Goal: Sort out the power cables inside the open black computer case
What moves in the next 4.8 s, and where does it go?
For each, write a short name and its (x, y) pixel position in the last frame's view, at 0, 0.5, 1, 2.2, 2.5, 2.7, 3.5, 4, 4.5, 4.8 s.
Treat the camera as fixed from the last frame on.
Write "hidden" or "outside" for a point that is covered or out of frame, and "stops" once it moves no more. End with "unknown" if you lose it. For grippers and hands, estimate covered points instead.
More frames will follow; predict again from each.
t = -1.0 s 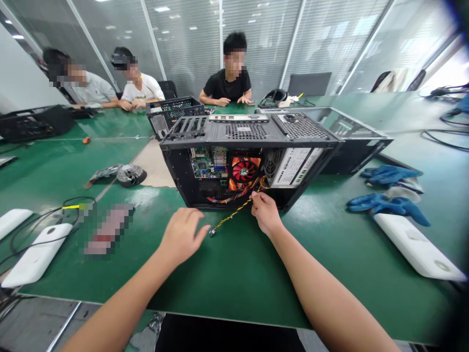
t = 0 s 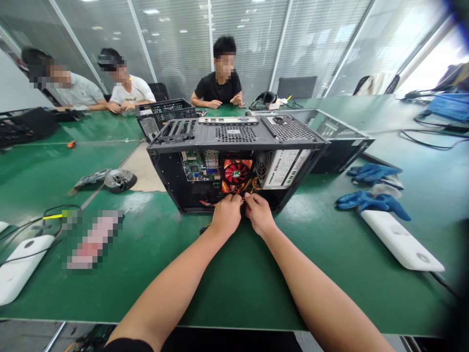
yellow and black power cable: (243, 200) (208, 217) (208, 217) (210, 210) (210, 209) (210, 205) (208, 214) (247, 197) stops

